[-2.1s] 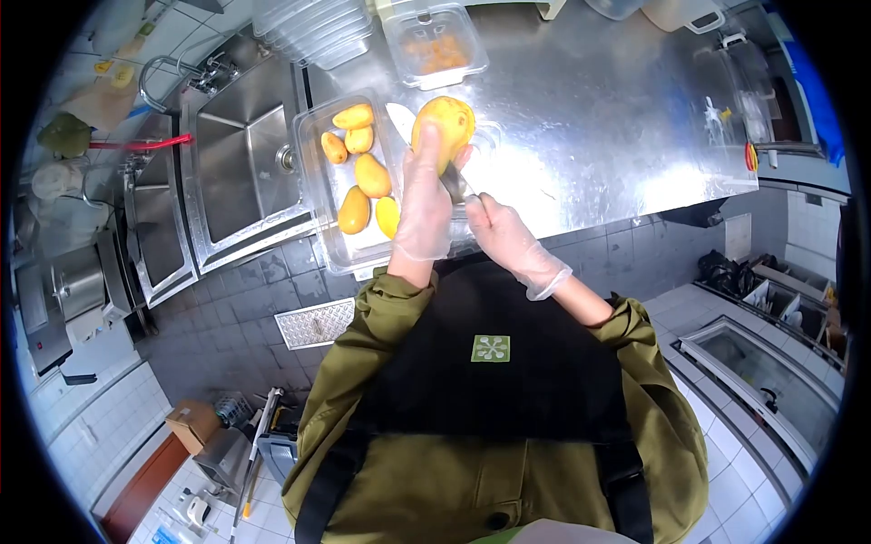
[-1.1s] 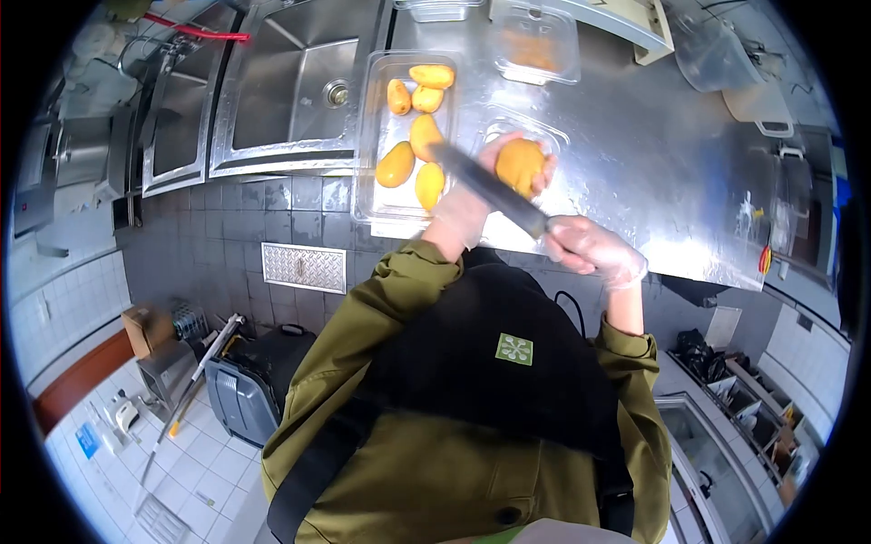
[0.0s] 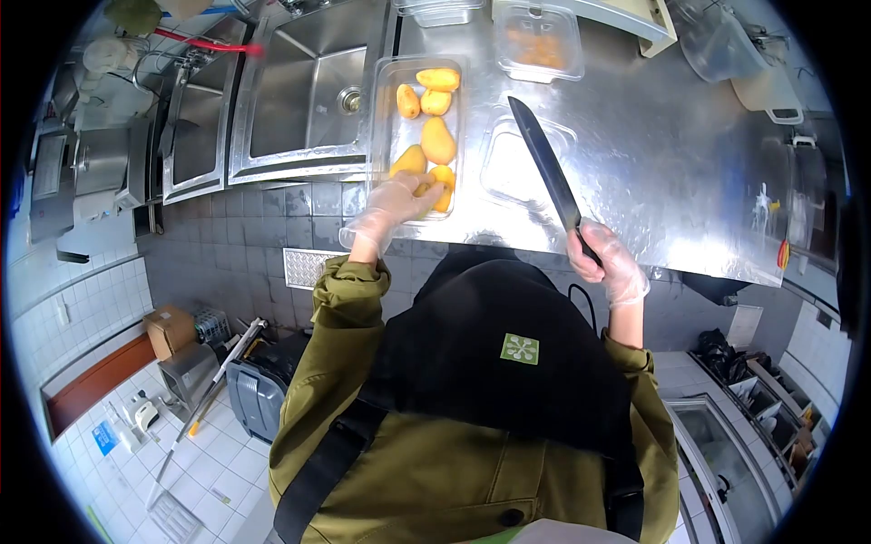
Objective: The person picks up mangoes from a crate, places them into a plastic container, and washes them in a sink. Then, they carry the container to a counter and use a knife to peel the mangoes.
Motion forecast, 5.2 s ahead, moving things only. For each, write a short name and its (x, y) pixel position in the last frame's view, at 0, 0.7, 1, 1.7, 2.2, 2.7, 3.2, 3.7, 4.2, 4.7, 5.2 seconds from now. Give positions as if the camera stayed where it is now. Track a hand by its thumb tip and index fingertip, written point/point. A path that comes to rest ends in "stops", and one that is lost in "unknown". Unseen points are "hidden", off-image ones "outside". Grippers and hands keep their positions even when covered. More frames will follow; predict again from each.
large black-handled knife: (555, 180) (574, 176) (551, 128) (595, 124) (604, 122) (568, 114) (551, 147) (549, 152) (552, 149) (542, 161) (530, 172)
greenish-yellow mango: (407, 162) (400, 134) (469, 139) (529, 166) (542, 171) (536, 160) (525, 137) (539, 146) (549, 151) (544, 148) (530, 131)
left hand: (429, 185)/(423, 179) (415, 147)/(394, 132) (465, 153)/(448, 113) (536, 206)/(525, 138) (555, 209)/(531, 126) (548, 167)/(527, 121) (530, 118)/(519, 108) (549, 130)/(527, 119) (553, 125)/(538, 128) (542, 116)/(535, 123) (516, 105)/(526, 114)
right hand: (587, 223)/(587, 258) (598, 214)/(584, 248) (559, 181)/(529, 192) (587, 185)/(565, 190) (603, 187)/(572, 174) (581, 186)/(572, 193) (571, 200)/(575, 198) (567, 197)/(576, 202) (568, 192)/(575, 198) (554, 200)/(562, 205) (547, 207)/(553, 212)

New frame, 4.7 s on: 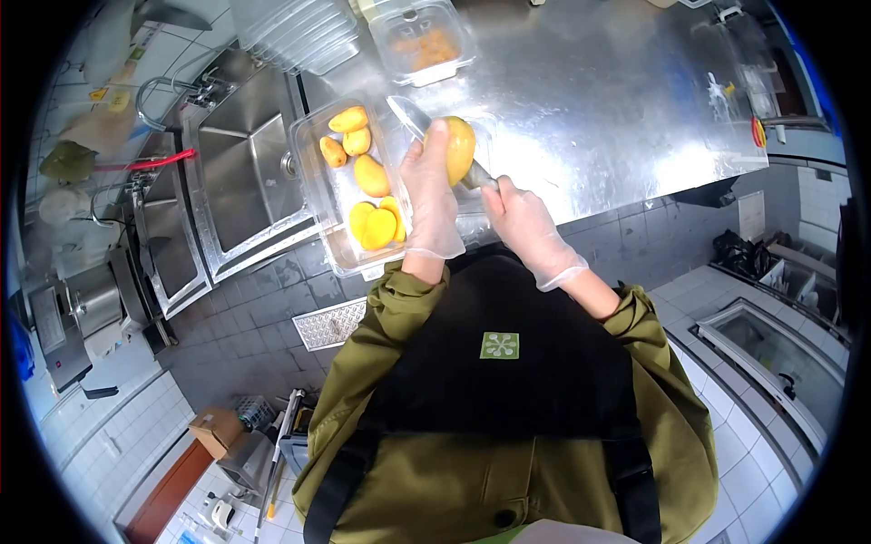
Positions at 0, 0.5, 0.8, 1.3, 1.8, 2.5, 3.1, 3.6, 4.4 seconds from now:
large black-handled knife: (459, 160) (454, 175) (454, 174) (443, 176) (485, 169) (499, 156) (497, 156) (520, 127) (497, 96)
greenish-yellow mango: (450, 150) (431, 140) (443, 149) (438, 159) (380, 173) (314, 178) (305, 171) (402, 162) (459, 163)
left hand: (433, 121)/(437, 128) (404, 124)/(426, 122) (415, 132)/(445, 128) (412, 132)/(451, 124) (360, 155)/(373, 149) (337, 169)/(306, 173) (326, 156)/(305, 160) (368, 160)/(402, 121) (478, 178)/(457, 131)
right hand: (484, 193)/(497, 193) (482, 202)/(492, 202) (478, 192)/(487, 200) (486, 196)/(498, 226) (520, 198)/(536, 235) (530, 194)/(533, 233) (527, 195)/(527, 236) (541, 171)/(525, 207) (510, 153)/(486, 155)

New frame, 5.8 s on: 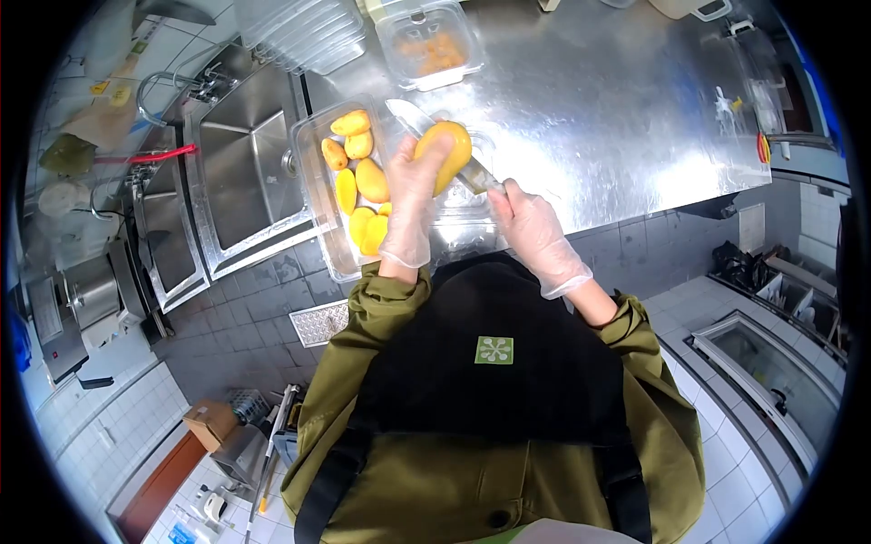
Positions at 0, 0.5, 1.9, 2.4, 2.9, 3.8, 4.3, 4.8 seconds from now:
large black-handled knife: (463, 163) (463, 158) (457, 176) (440, 218) (487, 182) (496, 178) stops
greenish-yellow mango: (444, 155) (454, 149) (457, 172) (462, 193) (331, 234) (353, 227) (364, 230) (374, 225)
left hand: (447, 138)/(442, 125) (453, 127)/(449, 126) (432, 136)/(457, 131) (465, 156)/(484, 162) (337, 211)/(335, 189) (367, 220)/(358, 211) (389, 236)/(378, 211) (376, 223)/(368, 211)
right hand: (492, 194)/(506, 192) (492, 192)/(505, 195) (498, 202)/(510, 233) (492, 226)/(511, 252) (522, 216)/(527, 248) (528, 218)/(528, 252) unknown

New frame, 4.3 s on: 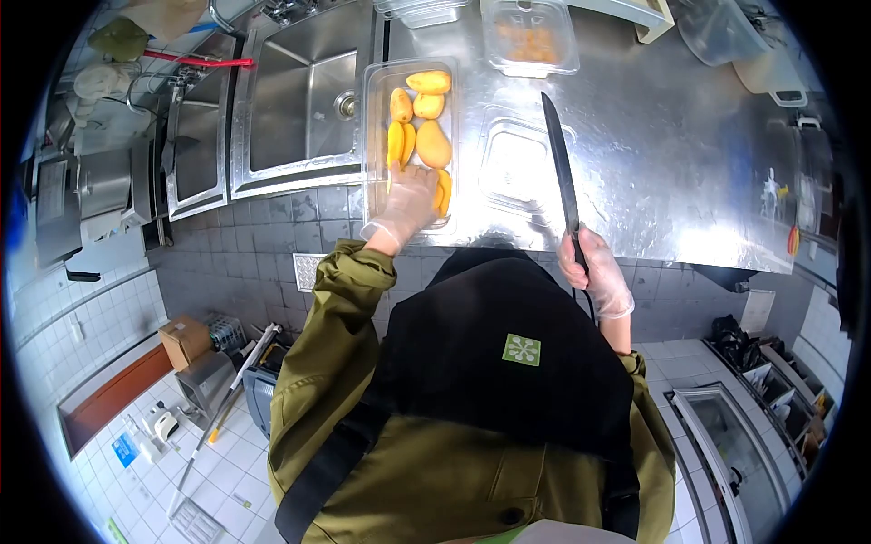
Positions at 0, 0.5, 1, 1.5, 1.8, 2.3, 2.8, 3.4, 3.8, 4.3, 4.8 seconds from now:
large black-handled knife: (571, 179) (571, 179) (565, 179) (576, 162) (578, 124) (599, 107) (585, 104) (555, 146) (549, 134) (545, 141) (536, 149)
greenish-yellow mango: (415, 189) (427, 187) (439, 186) stops
orange-yellow mango: (433, 144) (433, 144) (434, 145) (422, 137) (495, 159) (533, 158) (539, 166) (493, 110) (506, 139) (513, 149) (519, 142)
left hand: (435, 203)/(431, 175) (427, 186)/(420, 172) (427, 151)/(439, 138) (425, 149)/(441, 119) (476, 147)/(506, 136) (551, 184)/(544, 137) (550, 171)/(547, 134) (497, 111)/(496, 83) (519, 138)/(508, 103) (521, 137)/(513, 120) (526, 129)/(520, 117)

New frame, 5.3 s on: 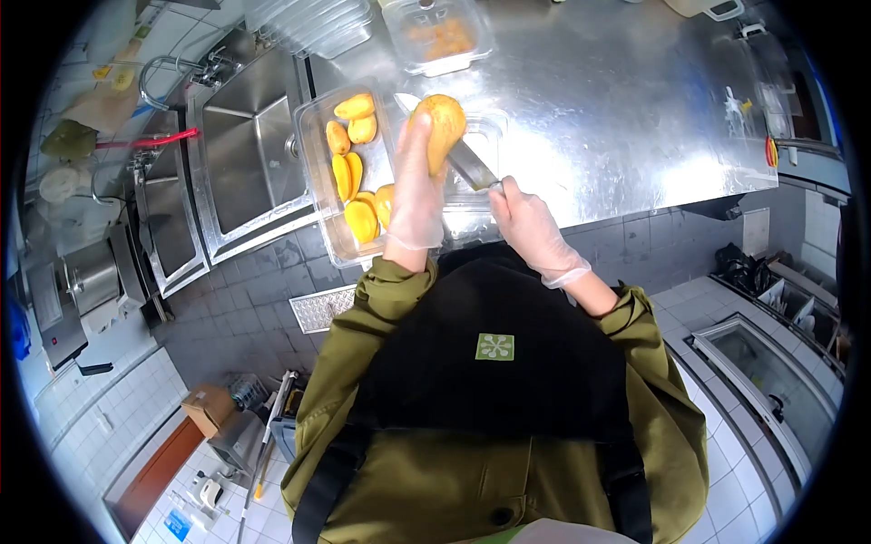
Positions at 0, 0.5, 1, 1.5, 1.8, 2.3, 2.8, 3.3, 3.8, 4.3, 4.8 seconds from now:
large black-handled knife: (460, 158) (459, 154) (459, 151) (457, 158) (459, 161) (453, 168) (457, 169) (455, 161) (460, 160) (450, 167) (435, 164)
orange-yellow mango: (437, 131) (437, 122) (436, 123) (437, 133) (434, 130) (435, 139) (432, 135) (430, 118) (460, 144) (432, 127) (426, 121)
left hand: (422, 119)/(435, 113) (424, 109)/(444, 102) (427, 110)/(446, 104) (426, 117)/(444, 111) (426, 118)/(445, 111) (419, 122)/(439, 117) (422, 119)/(441, 117) (416, 113)/(432, 104) (451, 134)/(458, 128) (417, 122)/(436, 117) (409, 114)/(430, 106)
right hand: (492, 192)/(503, 187) (488, 193)/(497, 191) (490, 183)/(498, 191) (485, 185)/(491, 199) (487, 191)/(491, 207) (486, 192)/(492, 214) (491, 194)/(494, 215) (483, 192)/(481, 203) (493, 179)/(496, 194) (482, 192)/(488, 204) (465, 193)/(471, 202)

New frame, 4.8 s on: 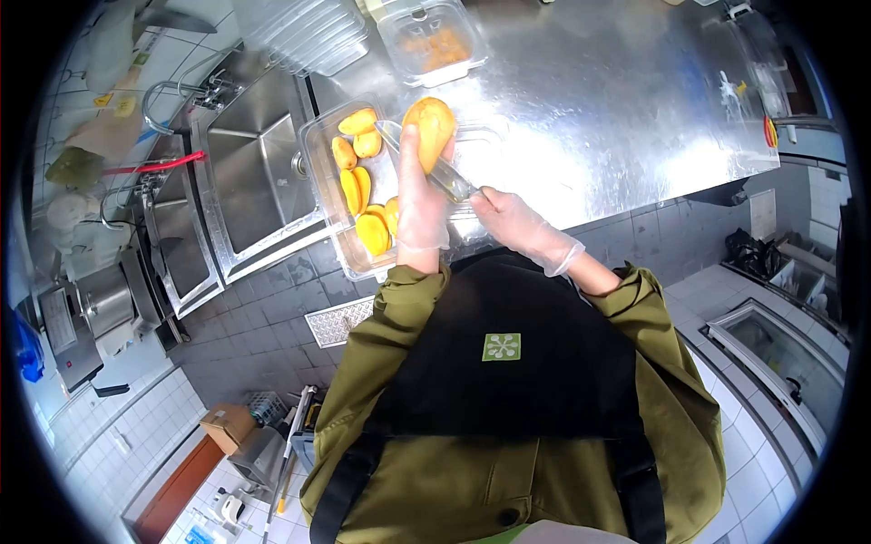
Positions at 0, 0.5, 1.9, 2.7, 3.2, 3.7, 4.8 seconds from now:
large black-handled knife: (441, 174) (439, 168) (491, 160) (512, 146) (523, 103) (511, 104) (466, 150)
orange-yellow mango: (429, 132) (439, 137) (365, 166) (398, 175) (474, 176) (474, 173) (465, 168)
left hand: (412, 127)/(432, 117) (419, 130)/(441, 122) (387, 161)/(352, 157) (374, 169)/(403, 141) (476, 183)/(479, 141) (499, 191)/(467, 134) (466, 152)/(463, 137)
right hand: (472, 200)/(479, 209) (465, 191)/(472, 210) (536, 195)/(536, 225) (541, 181)/(536, 211) (530, 163)/(526, 184) (525, 160)/(501, 160) (508, 192)/(517, 195)

